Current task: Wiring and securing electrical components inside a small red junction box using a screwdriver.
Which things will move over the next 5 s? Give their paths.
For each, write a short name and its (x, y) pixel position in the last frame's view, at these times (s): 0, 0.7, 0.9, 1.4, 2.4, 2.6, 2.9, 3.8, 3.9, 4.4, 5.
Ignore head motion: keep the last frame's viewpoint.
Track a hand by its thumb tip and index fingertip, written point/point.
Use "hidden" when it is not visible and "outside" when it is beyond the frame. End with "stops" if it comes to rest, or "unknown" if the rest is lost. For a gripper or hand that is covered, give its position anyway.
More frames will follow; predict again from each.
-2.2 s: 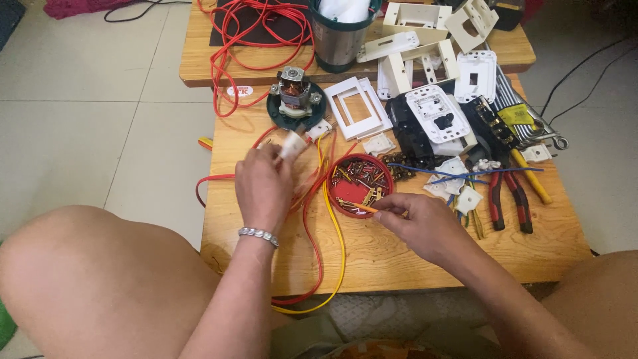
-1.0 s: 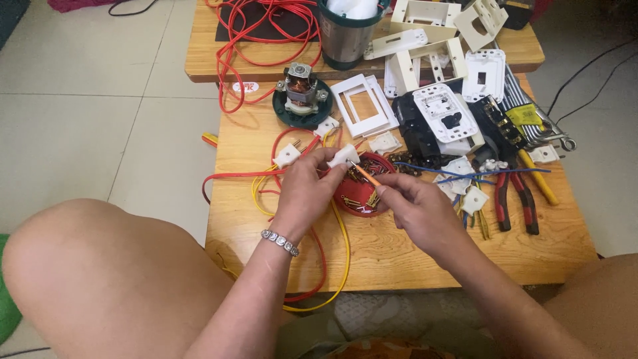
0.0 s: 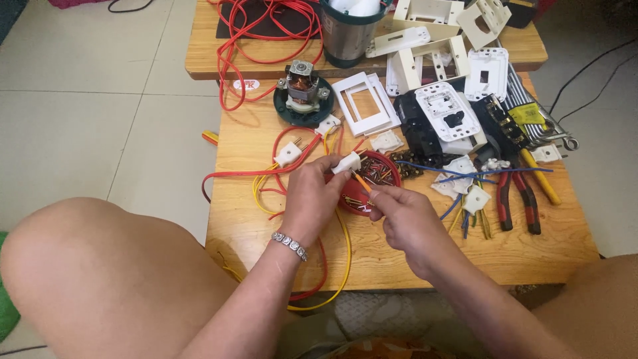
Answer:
orange screwdriver: (366, 186) (367, 186) (366, 185) (365, 189) (382, 202) (384, 209) (378, 202) (380, 206) (388, 209) (391, 206) (383, 201)
white two-pin plug body: (348, 164) (345, 163) (346, 163) (346, 165) (357, 181) (355, 182) (357, 186) stops
left hand: (346, 176)/(346, 163) (342, 176)/(338, 160) (342, 175)/(338, 159) (344, 178)/(340, 164) (354, 191)/(352, 179) (352, 193)/(352, 180) (353, 196)/(354, 184) (355, 196)/(349, 189) (357, 199)/(350, 194) stops
right hand: (373, 191)/(366, 191) (377, 204)/(373, 189) (376, 193)/(370, 191) (375, 203)/(371, 190) (386, 215)/(385, 201) (387, 222)/(377, 202) (394, 217)/(382, 204) (393, 218)/(388, 207) (394, 220)/(383, 202) (400, 216)/(381, 198) (398, 212)/(386, 199)

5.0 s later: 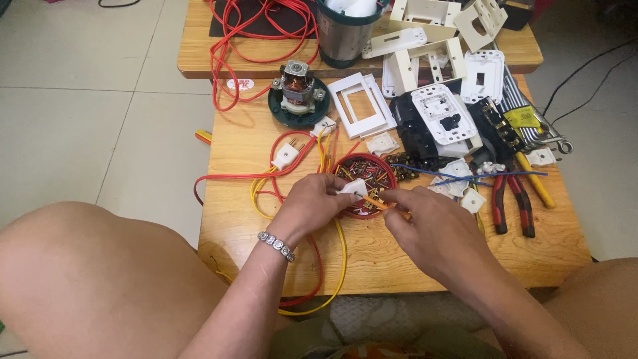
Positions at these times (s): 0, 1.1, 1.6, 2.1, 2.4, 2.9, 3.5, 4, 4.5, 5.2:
orange screwdriver: (379, 204) (381, 209) (378, 198) (394, 199) (396, 194) (379, 158) (376, 158) (379, 154) (376, 148) (365, 156)
white two-pin plug body: (354, 189) (354, 190) (351, 177) (351, 184) (342, 170) (344, 161) (354, 170) (357, 172) (352, 170) (344, 169)
left hand: (355, 204)/(348, 192) (353, 204)/(351, 193) (347, 191)/(351, 174) (336, 187)/(354, 175) (341, 186)/(340, 159) (345, 176)/(342, 151) (339, 190)/(354, 160) (339, 188)/(355, 162) (345, 188)/(353, 162) (330, 151)/(348, 167)
right hand: (395, 215)/(382, 202) (393, 221)/(380, 203) (393, 214)/(384, 197) (413, 217)/(403, 200) (412, 211)/(405, 197) (359, 163)/(365, 165) (353, 168)/(363, 167) (358, 172)/(367, 170) (361, 156)/(366, 165) (341, 184)/(348, 163)

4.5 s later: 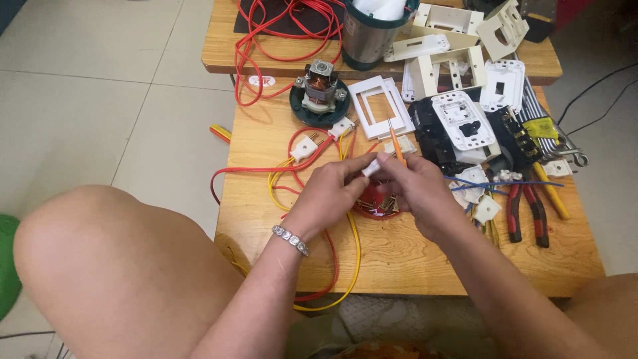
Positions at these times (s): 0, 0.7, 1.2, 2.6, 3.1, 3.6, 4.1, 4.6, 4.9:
orange screwdriver: (397, 147) (386, 154) (423, 148) (353, 178) (346, 184) (344, 185) (342, 185) (361, 195) (371, 200)
white two-pin plug body: (372, 168) (366, 166) (340, 158) (340, 145) (331, 152) (328, 158) (330, 157) hidden hidden
white plug cover half: hidden hidden (399, 158) (395, 144) stops
red power cord: (336, 262) (337, 261) (336, 262) (337, 262) (338, 263) (346, 263) stops
left hand: (365, 185)/(373, 159) (356, 146)/(368, 164) (364, 162)/(353, 158) (327, 145)/(331, 132) (329, 138)/(332, 141) (323, 147)/(331, 147) (316, 141)/(338, 141) (315, 159)/(323, 155) (322, 149)/(329, 149)
right hand: (382, 154)/(385, 164) (361, 180)/(368, 160) (398, 159)/(408, 150) (367, 187)/(353, 161) (361, 192)/(334, 164) (350, 198)/(329, 165) (354, 196)/(329, 168) (346, 202)/(321, 172) (381, 192)/(369, 165)

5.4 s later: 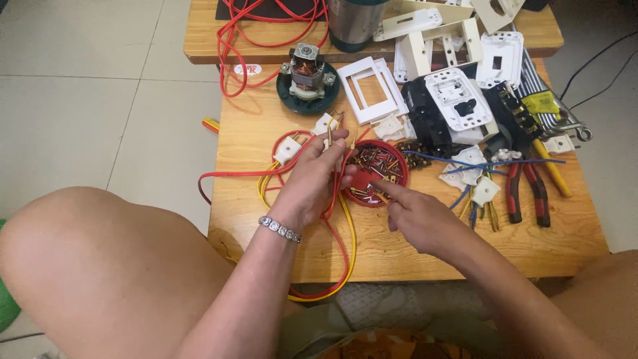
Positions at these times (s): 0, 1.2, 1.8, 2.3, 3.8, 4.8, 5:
orange screwdriver: (382, 196) (407, 142) (406, 140) (443, 135) (382, 186) stops
white two-pin plug body: hidden (364, 160) (357, 145) (399, 132) (402, 118) stops
left hand: (339, 141)/(343, 131) (349, 147)/(364, 143) (343, 135)/(352, 138) (352, 149)/(358, 149) (357, 155)/(357, 160) (363, 157)/(363, 160) (361, 156)/(362, 158)
right hand: (396, 209)/(375, 188) (379, 150)/(381, 143) (385, 151)/(381, 141) (415, 137)/(421, 133) (389, 199)/(380, 180) (394, 205)/(384, 185) (390, 206)/(392, 185)

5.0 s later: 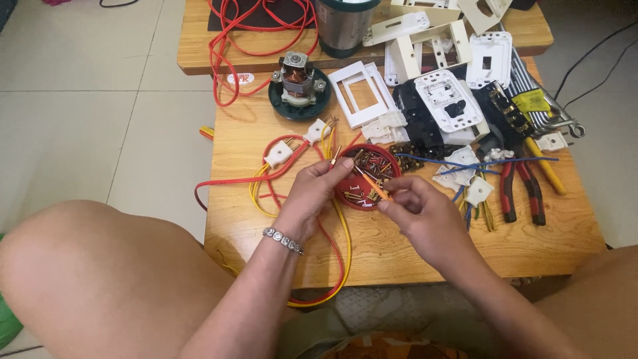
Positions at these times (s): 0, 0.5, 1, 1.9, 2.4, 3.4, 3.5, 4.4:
orange screwdriver: (378, 189) (378, 190) (376, 186) (384, 202) (401, 175) (387, 158) (387, 157) (399, 153)
left hand: (354, 160)/(355, 163) (358, 162)/(357, 163) (357, 161)/(358, 163) (353, 162)/(354, 162) (354, 190)/(348, 188) (363, 193)/(368, 173) (366, 191)/(366, 171) (365, 197)/(361, 191)
right hand: (384, 209)/(386, 188) (391, 194)/(381, 207) (392, 192)/(384, 202) (384, 190)/(369, 199) (407, 178)/(398, 184) (370, 165)/(372, 176) (370, 165)/(374, 176) (381, 160)/(384, 169)

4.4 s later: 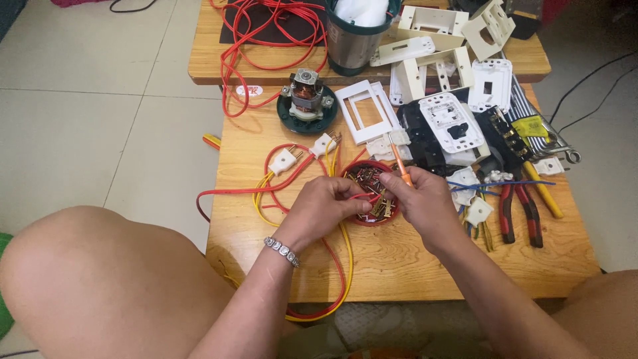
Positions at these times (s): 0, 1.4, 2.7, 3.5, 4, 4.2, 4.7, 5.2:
orange screwdriver: (403, 170) (406, 183) (394, 163) (379, 200) stops
round red dish of screws: (369, 192) (365, 174) stops
left hand: (369, 211)/(364, 205) (337, 165)/(338, 162) (361, 182)/(361, 184) (356, 168)/(356, 170) (353, 169)/(354, 171) (356, 170)/(357, 174) stops
right hand: (385, 176)/(388, 184) (392, 194)/(398, 204) (379, 172)/(377, 172) (385, 216)/(378, 200) (387, 211)/(378, 197) (386, 208)/(379, 196) (390, 204)/(379, 199) (385, 214)/(381, 197)

